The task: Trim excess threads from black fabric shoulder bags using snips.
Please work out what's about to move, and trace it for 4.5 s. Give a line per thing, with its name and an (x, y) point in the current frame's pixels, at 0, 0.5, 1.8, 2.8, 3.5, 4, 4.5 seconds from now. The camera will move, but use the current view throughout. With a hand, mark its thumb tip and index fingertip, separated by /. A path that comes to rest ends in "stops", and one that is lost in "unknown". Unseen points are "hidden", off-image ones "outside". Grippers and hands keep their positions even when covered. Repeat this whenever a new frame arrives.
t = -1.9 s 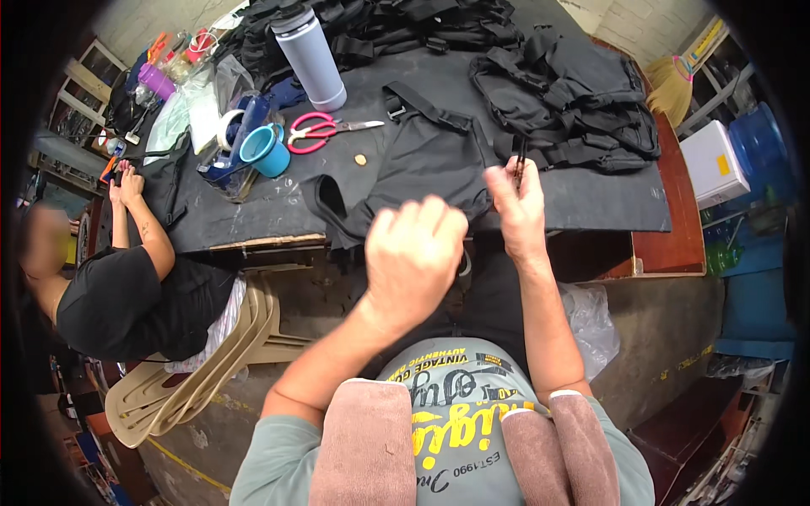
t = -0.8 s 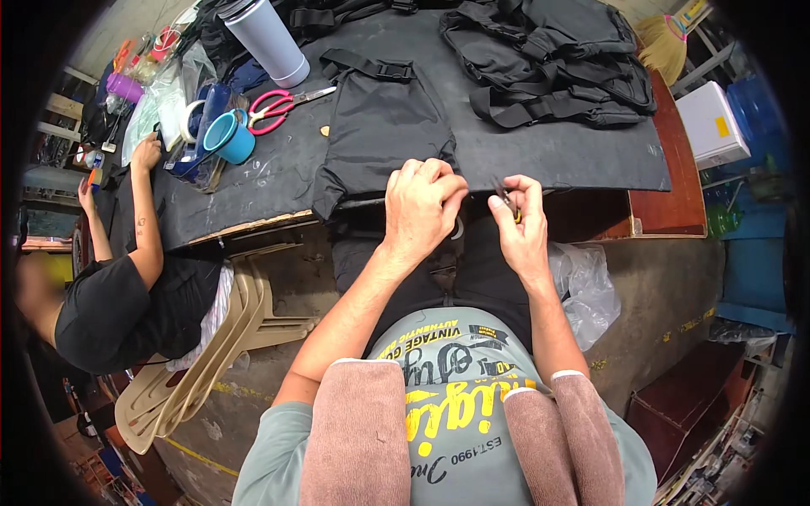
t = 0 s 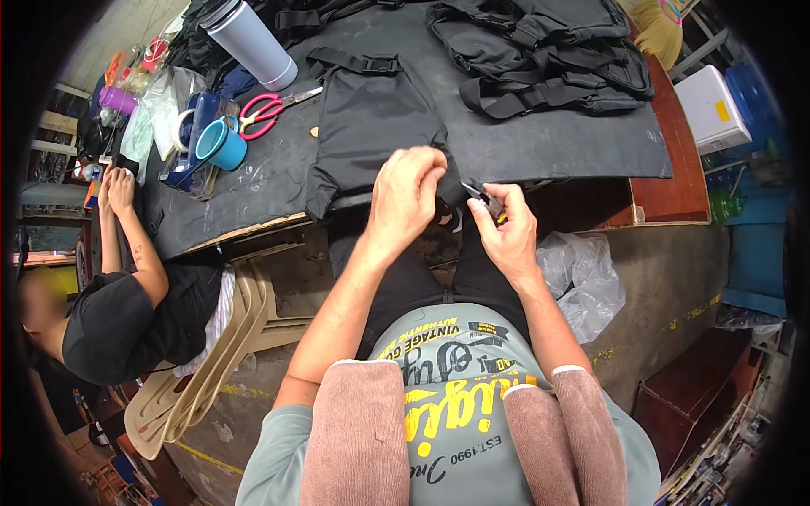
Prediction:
black fabric shoulder bag: (375, 126) (371, 114) (368, 112) (361, 125) (355, 124) (355, 125) (363, 121)
yellow and black thread snips: (487, 202) (488, 190) (452, 182) (398, 99) (346, 208) (344, 206) (338, 194)
left hand: (435, 173)/(437, 165) (426, 173)/(434, 147) (416, 163)/(413, 158) (325, 212)/(310, 186) (321, 215)/(316, 209) (314, 211)/(307, 206) (327, 204)/(308, 185)
right hand: (472, 202)/(485, 191) (473, 189)/(489, 173) (442, 183)/(452, 174) (387, 100)/(390, 90) (350, 214)/(352, 196) (351, 209)/(357, 199) (339, 196)/(342, 181)

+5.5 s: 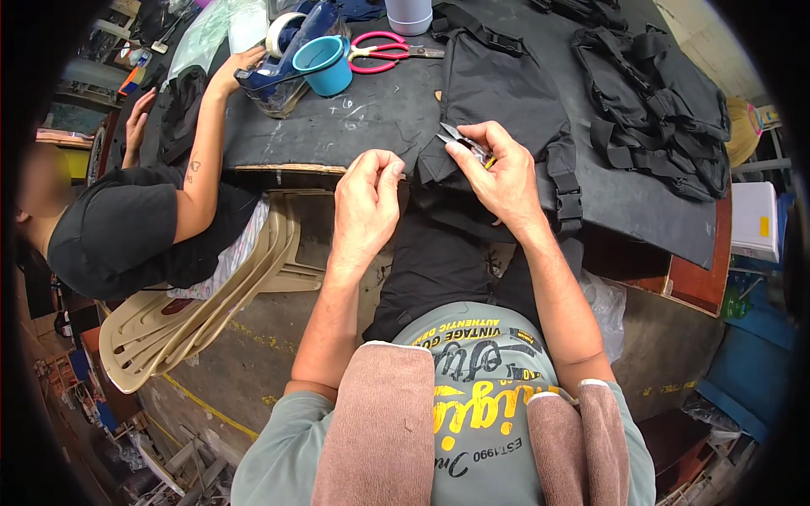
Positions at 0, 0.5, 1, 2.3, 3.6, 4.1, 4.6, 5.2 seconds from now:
black fabric shoulder bag: (500, 104) (500, 104) (500, 104) (536, 165) hidden hidden hidden hidden
yellow and black thread snips: (471, 147) (466, 173) (464, 176) (614, 190) stops
left hand: (396, 164)/(393, 168) (404, 164)/(402, 170) (406, 171)/(404, 173) (563, 216)/(578, 120) (680, 431)/(718, 433) (440, 151)/(440, 135) (447, 166)/(437, 144) (447, 159)/(439, 138)
right hand: (450, 147)/(463, 133) (445, 176)/(451, 154) (442, 171)/(446, 157) (577, 223)/(589, 190) unknown

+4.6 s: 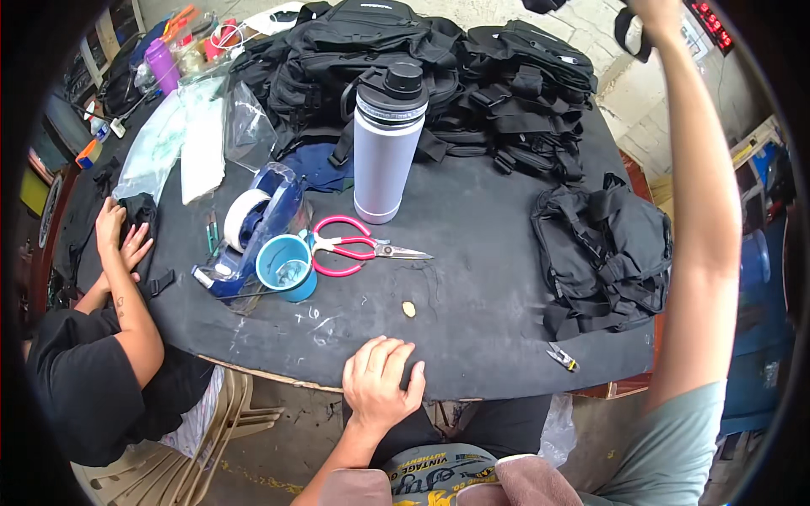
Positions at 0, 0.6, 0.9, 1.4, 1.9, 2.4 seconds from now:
black fabric shoulder bag: (595, 5) (572, 52) (572, 52) (572, 52) hidden hidden
black fabric shoulder bag: (623, 240) (623, 240) (644, 242) (653, 224) (499, 259) (457, 292)
left hand: (418, 363)/(410, 346) (418, 357)/(412, 341) (425, 350)/(420, 336) (356, 402)/(354, 394) (510, 399)/(525, 383) (463, 383)/(463, 375)

